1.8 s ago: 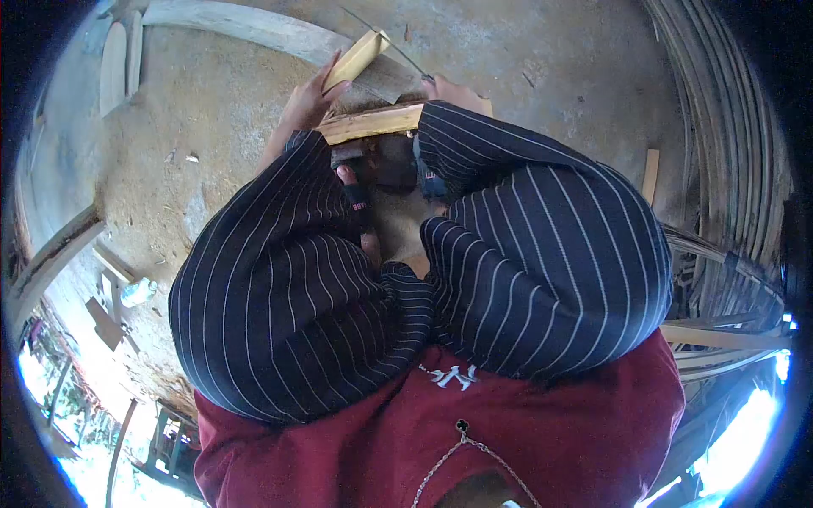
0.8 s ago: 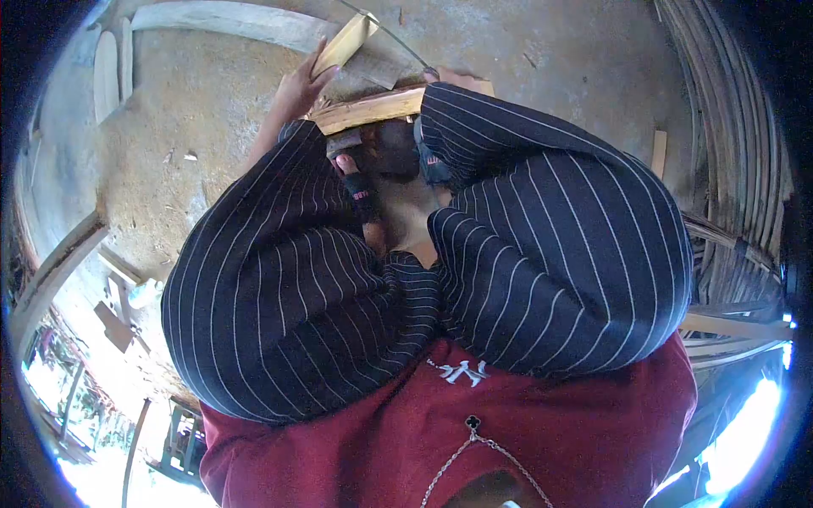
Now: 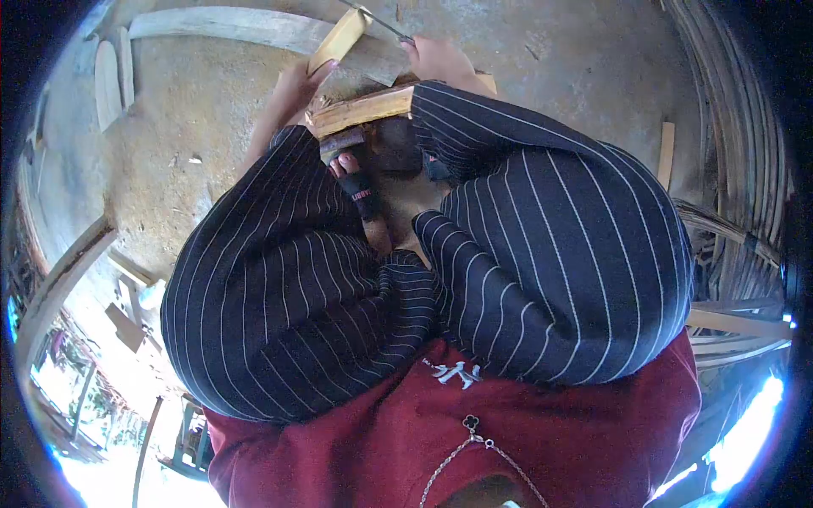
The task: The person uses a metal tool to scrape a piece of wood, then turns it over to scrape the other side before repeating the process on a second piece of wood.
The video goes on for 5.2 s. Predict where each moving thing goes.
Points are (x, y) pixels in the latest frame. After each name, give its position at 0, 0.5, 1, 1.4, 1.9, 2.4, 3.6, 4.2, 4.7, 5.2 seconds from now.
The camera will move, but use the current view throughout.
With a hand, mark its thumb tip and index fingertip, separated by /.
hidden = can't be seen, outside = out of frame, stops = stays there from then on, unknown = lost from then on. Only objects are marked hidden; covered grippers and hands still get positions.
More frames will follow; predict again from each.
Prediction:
long pale yellow wooden slat: (333, 47) (335, 54) (345, 60) (341, 63) (352, 65) (346, 64) (341, 55) (253, 36) (256, 50) (297, 42)
long thin metal blade tool: (379, 22) (385, 29) (378, 22) (400, 39) (393, 27) (377, 23) (432, 33) outside outside outside
left hand: (333, 67)/(318, 77) (341, 69)/(326, 80) (351, 77)/(327, 88) (349, 79)/(325, 93) (361, 83)/(336, 90) (352, 80)/(326, 93) (346, 68)/(327, 79) (268, 43)/(276, 55) (264, 66)/(288, 67) (306, 75)/(286, 60)
right hand: (404, 43)/(415, 49) (429, 64)/(445, 68) (404, 44)/(417, 50) (425, 64)/(437, 71) (427, 59)/(440, 64) (402, 45)/(414, 49) (497, 66)/(511, 73) outside outside (426, 21)/(432, 14)

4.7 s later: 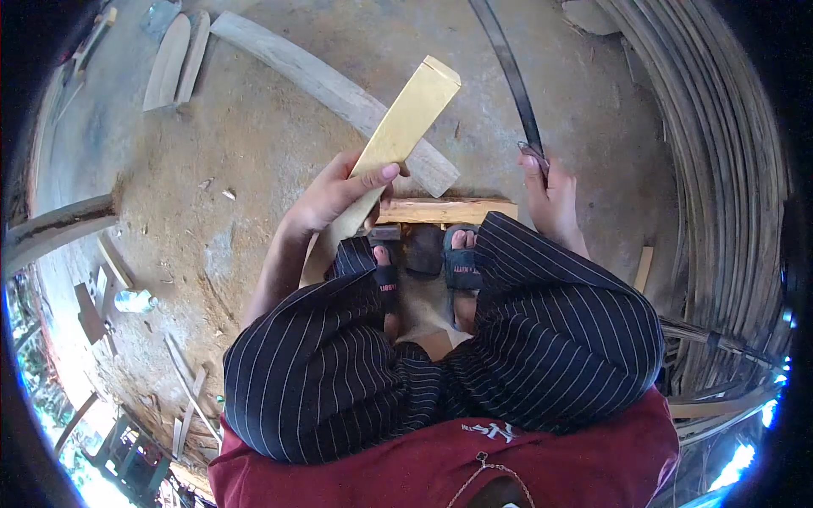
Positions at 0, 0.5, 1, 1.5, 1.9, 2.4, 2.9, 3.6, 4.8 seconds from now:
long pale yellow wooden slat: (387, 146) (399, 142) (399, 166) (402, 170) (400, 172) (403, 176) (414, 191) (420, 195) (405, 175)
long thin metal blade tool: (511, 74) (470, 91) (462, 159) (431, 150) (430, 147) (437, 157) (448, 170) (446, 161) (452, 167)
left hand: (398, 168)/(403, 172) (399, 178)/(382, 153) (390, 177)/(388, 185) (392, 181)/(385, 193) (397, 185)/(384, 188) (405, 193)/(384, 198) (419, 205)/(391, 207) (422, 208)/(398, 213) (402, 198)/(407, 165)
right hand: (525, 157)/(525, 152) (503, 166)/(507, 159) (477, 185)/(484, 182) (468, 189)/(478, 190) (470, 187)/(478, 189) (476, 194)/(482, 195) (486, 214)/(486, 204) (476, 200)/(482, 201) (473, 199)/(476, 194)

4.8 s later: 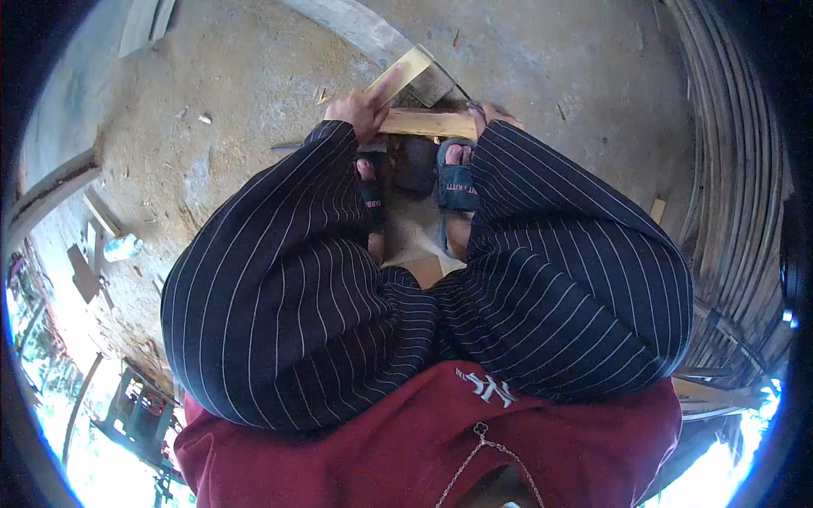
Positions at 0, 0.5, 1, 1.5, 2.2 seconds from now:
left hand: (388, 105)/(394, 69) (387, 109)/(386, 87) (386, 104)/(377, 89) (380, 100)/(377, 78) (375, 97)/(368, 82)
right hand: (472, 112)/(475, 108) (456, 92)/(467, 96) (466, 109)/(472, 107) (459, 101)/(468, 106) (465, 102)/(474, 107)

